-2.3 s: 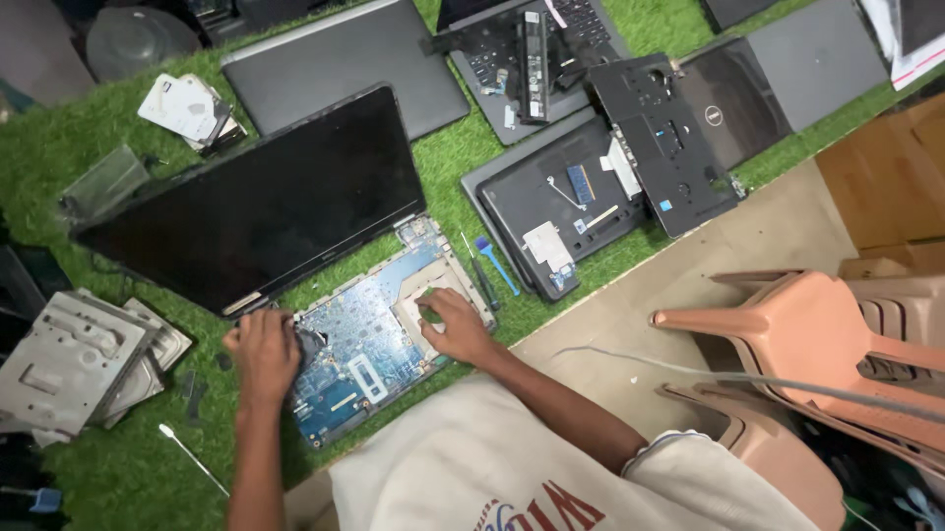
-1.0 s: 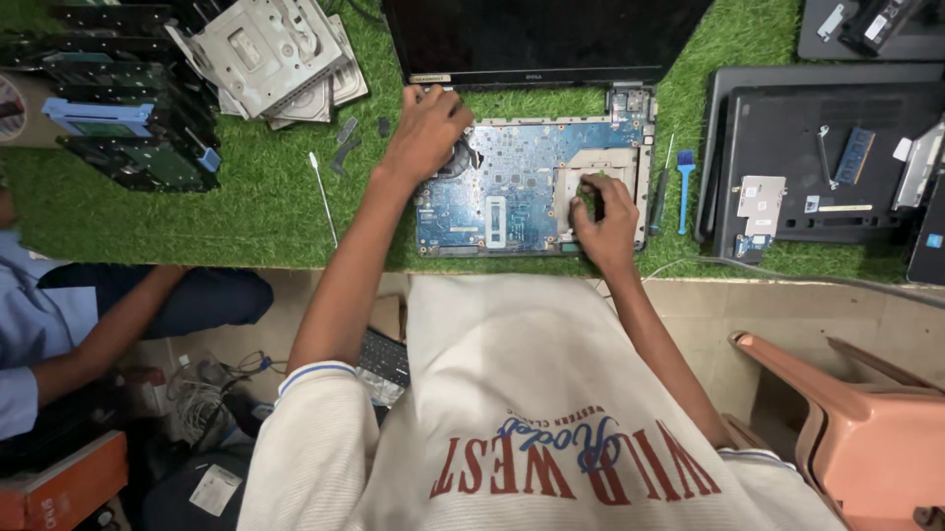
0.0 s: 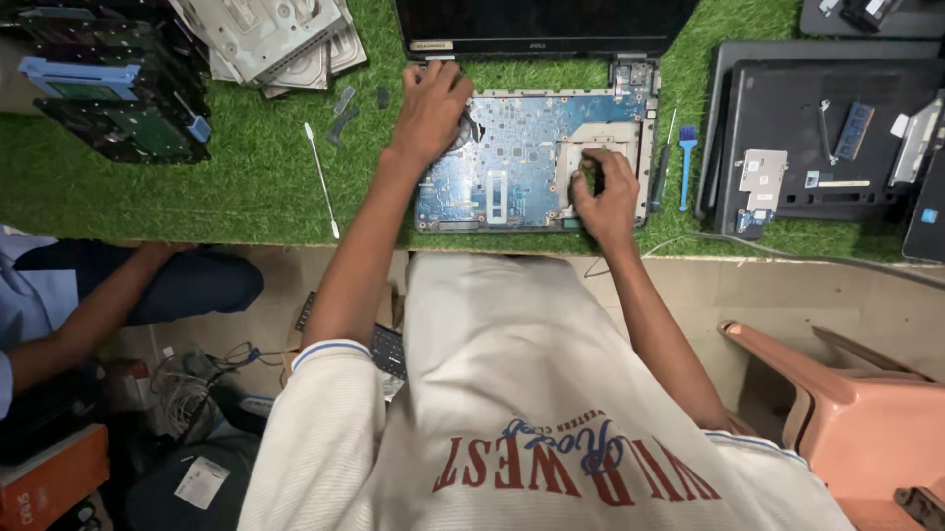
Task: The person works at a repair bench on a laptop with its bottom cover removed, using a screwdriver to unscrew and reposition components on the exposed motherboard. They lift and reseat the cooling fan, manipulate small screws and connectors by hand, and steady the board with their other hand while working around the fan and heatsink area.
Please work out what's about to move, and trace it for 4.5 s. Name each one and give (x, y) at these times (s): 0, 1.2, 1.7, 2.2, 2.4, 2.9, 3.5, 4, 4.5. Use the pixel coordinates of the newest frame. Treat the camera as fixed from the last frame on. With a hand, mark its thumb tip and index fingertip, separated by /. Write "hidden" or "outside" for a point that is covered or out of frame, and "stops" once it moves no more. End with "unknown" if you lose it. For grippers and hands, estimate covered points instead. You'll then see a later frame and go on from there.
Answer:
left hand: (456, 103)/(470, 89) (457, 96)/(473, 87) (464, 95)/(463, 78) (476, 115)/(466, 102) (477, 116)/(466, 103) (468, 119)/(467, 100) (468, 119)/(467, 106) (455, 111)/(450, 106) (468, 163)/(483, 138)
right hand: (581, 174)/(587, 152) (580, 174)/(586, 153) (578, 174)/(587, 153) (491, 108)/(485, 90) (491, 109)/(476, 91) (492, 111)/(482, 96) (484, 106)/(479, 93) (514, 84)/(503, 76) (647, 152)/(649, 142)

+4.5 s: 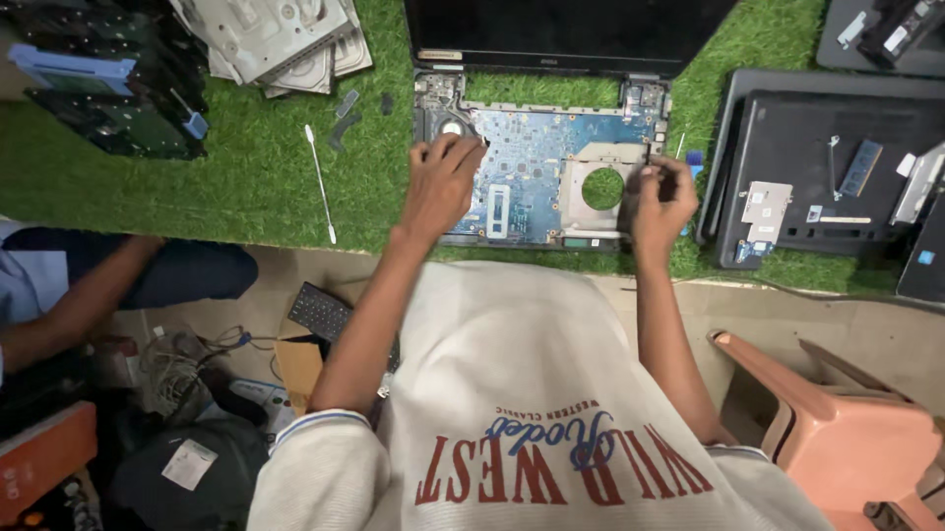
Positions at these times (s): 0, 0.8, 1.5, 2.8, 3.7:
black-handled screwdriver: (670, 180) (672, 188) (669, 175) (536, 123) (664, 181)
left hand: (467, 175)/(484, 150) (471, 180)/(478, 166) (454, 176)/(465, 145) (476, 167)/(468, 119) (459, 175)/(471, 148)
right hand: (649, 171)/(652, 162) (677, 175)/(681, 173) (656, 171)/(672, 164) (532, 126)/(537, 110) (667, 188)/(683, 182)

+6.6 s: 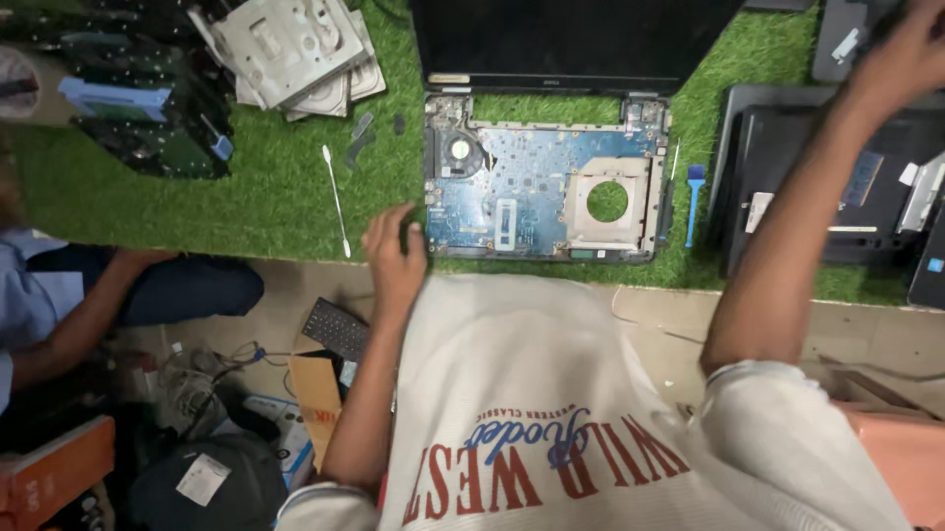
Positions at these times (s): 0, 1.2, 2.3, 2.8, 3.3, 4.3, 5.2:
small metal bracket: hidden (439, 158) (436, 122) (442, 117) (445, 116) (434, 113) (430, 113)
left hand: (413, 228)/(410, 205) (444, 188)/(420, 155) (446, 139)/(438, 95) (450, 132)/(440, 87) (444, 133)/(437, 85) (427, 139)/(420, 107) (425, 142)/(419, 108)
right hand: outside (481, 110)/(491, 104) (492, 111)/(494, 107) (488, 111)/(491, 106) (492, 116)/(495, 112) (484, 119)/(485, 105) (482, 122)/(483, 103)

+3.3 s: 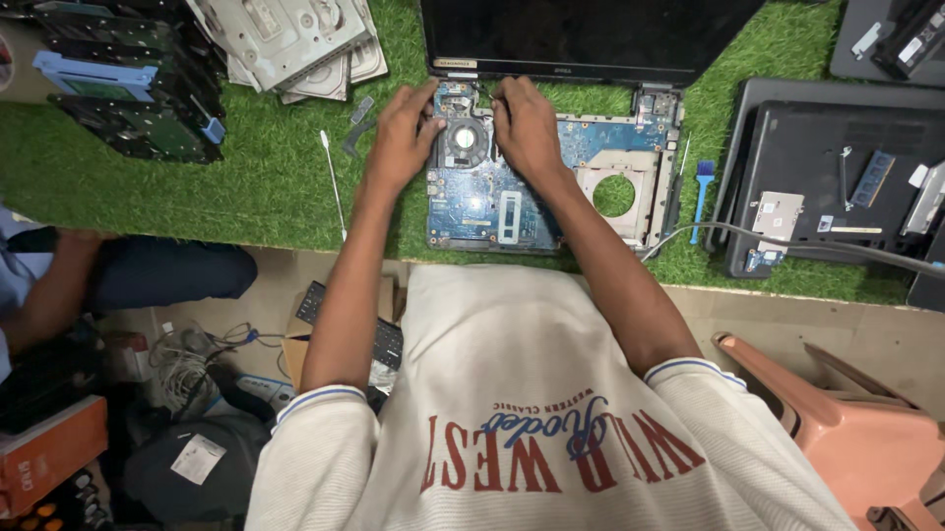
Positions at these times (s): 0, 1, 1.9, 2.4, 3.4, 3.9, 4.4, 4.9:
small metal bracket: (447, 100) (437, 95) (432, 96) (432, 97) (428, 100) (427, 101) (424, 105) (435, 102)
left hand: (446, 118)/(440, 68) (428, 123)/(421, 89) (426, 126)/(419, 90) (427, 126)/(420, 92) (423, 129)/(414, 93) (420, 134)/(407, 96) (418, 133)/(403, 96) (430, 140)/(410, 107)

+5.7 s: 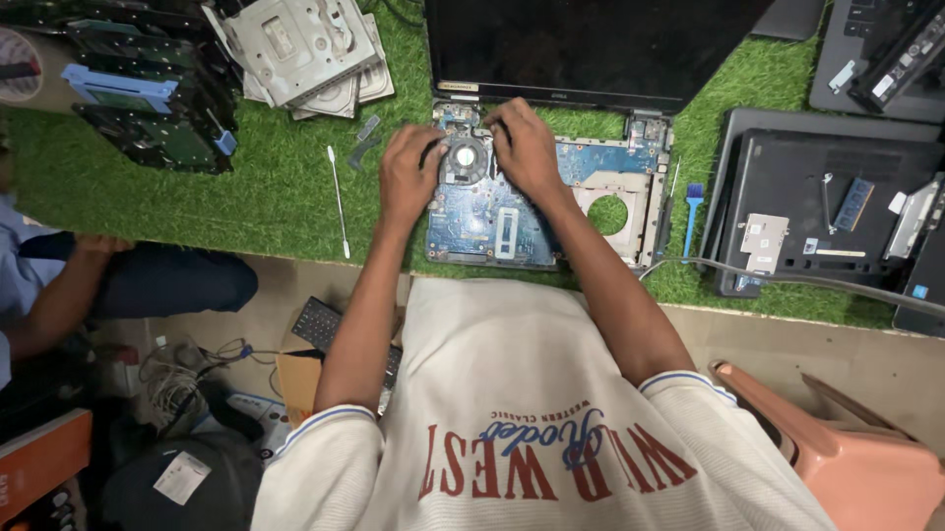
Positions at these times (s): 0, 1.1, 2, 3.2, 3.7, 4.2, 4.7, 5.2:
right hand: (496, 128)/(492, 121) (495, 125)/(491, 117) (477, 157)/(480, 115) (475, 151)/(480, 111) (474, 154)/(480, 110) (466, 148)/(474, 107) (476, 153)/(481, 115) (466, 154)/(474, 114)

